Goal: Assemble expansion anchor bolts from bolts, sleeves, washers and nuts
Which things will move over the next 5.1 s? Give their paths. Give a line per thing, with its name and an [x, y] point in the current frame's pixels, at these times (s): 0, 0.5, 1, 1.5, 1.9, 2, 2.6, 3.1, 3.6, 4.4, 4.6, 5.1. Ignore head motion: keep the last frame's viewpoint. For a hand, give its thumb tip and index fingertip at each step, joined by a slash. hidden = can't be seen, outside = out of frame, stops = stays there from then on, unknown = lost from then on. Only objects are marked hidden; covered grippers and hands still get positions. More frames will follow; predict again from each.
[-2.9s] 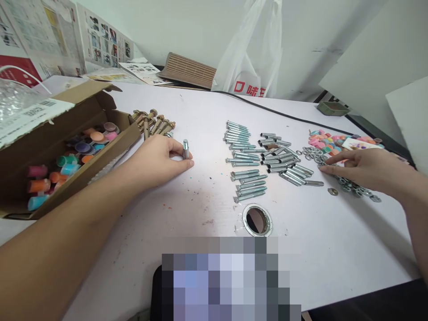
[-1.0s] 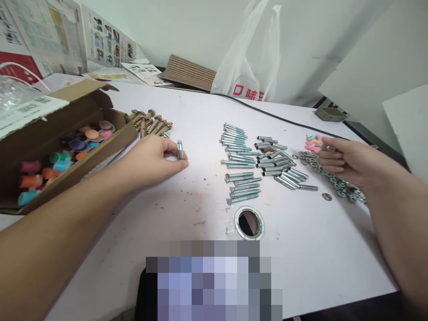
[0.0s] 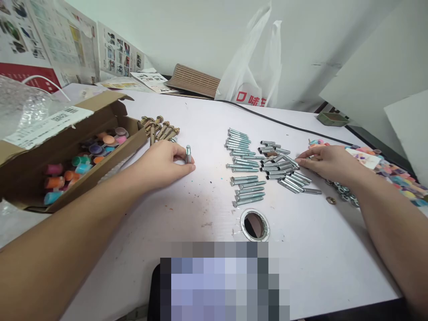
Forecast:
silver threaded bolt: [188, 149] [189, 149] [190, 153] [190, 154] [190, 152] [190, 151] [191, 153] [191, 150] [190, 154] [189, 160] [188, 160] [191, 157]
silver flat washer: [298, 160] [271, 139] [189, 147] [188, 150] [190, 152] [190, 152] [191, 153] [191, 152] hidden hidden hidden hidden
right hand: [299, 161]/[299, 162] [267, 138]/[275, 145] [188, 146]/[203, 152] [185, 146]/[214, 149] [203, 150]/[198, 141] [204, 153]/[197, 140] [193, 141]/[190, 140] [177, 129]/[194, 143] [167, 150]/[178, 154] [171, 158]/[181, 157] [178, 156]/[179, 155] [190, 157]/[185, 154]

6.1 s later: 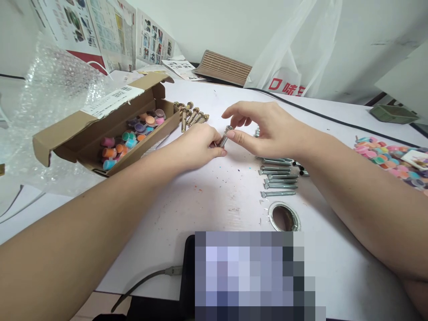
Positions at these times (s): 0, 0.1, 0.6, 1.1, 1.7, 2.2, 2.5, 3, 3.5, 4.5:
silver threaded bolt: [224, 140] [224, 140] [226, 136] [224, 135] [220, 131] [220, 132] [219, 131] [219, 129] stops
silver metal sleeve: [223, 142] [224, 142] [226, 138] [223, 138] [219, 134] stops
silver hex nut: [229, 130] [230, 130] [230, 123] [226, 125] [221, 126] [221, 126] [221, 125] [220, 121] [223, 122] [224, 123]
silver flat washer: [227, 134] hidden hidden hidden [221, 128] [221, 129] [220, 128] [220, 125] [222, 126] [223, 127]
left hand: [225, 151]/[214, 154] [226, 152]/[214, 155] [229, 149]/[217, 154] [228, 147]/[224, 151] [224, 147]/[216, 151] [224, 148]/[218, 150] [224, 147]/[215, 150] stops
right hand: [226, 138]/[228, 130] [228, 136]/[230, 133] [226, 134]/[234, 131] [225, 132]/[230, 128] [221, 138]/[217, 123] [225, 136]/[223, 128] [227, 137]/[224, 124] [232, 135]/[230, 117] [227, 137]/[225, 118] [230, 135]/[226, 115]

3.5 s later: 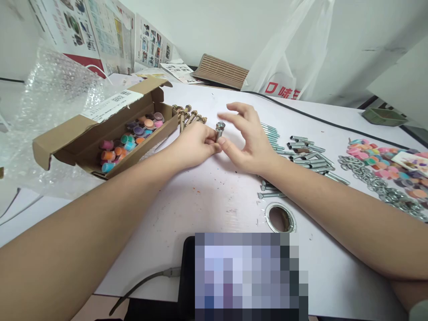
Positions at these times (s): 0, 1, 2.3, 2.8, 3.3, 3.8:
silver threaded bolt: [219, 133] [220, 133] [222, 138] [215, 131] [202, 134] hidden
silver metal sleeve: [218, 136] [219, 138] [220, 139] [212, 133] [200, 135] hidden
silver hex nut: [220, 126] [221, 127] [231, 130] [222, 126] [207, 131] hidden
silver flat washer: [219, 129] [221, 131] hidden [220, 128] [205, 133] hidden
small silver spring washer: [220, 128] [221, 129] hidden [220, 127] [206, 132] hidden
left hand: [221, 148]/[210, 152] [223, 148]/[212, 152] [221, 146]/[208, 151] [213, 143]/[201, 148] [201, 140]/[194, 141] [214, 136]/[215, 138]
right hand: [225, 141]/[222, 122] [227, 139]/[223, 120] [228, 130]/[238, 135] [231, 121]/[234, 130] [234, 122]/[237, 126] [239, 126]/[238, 116]

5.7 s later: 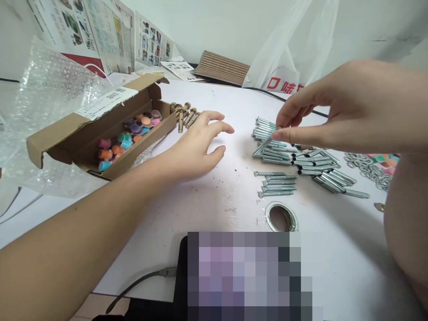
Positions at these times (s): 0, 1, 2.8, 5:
silver threaded bolt: [265, 144] [222, 138] [204, 140] [210, 127]
silver metal sleeve: hidden hidden [211, 124] [209, 140]
left hand: [221, 149]/[234, 134] [229, 142]/[214, 155] [218, 153]/[212, 153] [218, 154]/[214, 152]

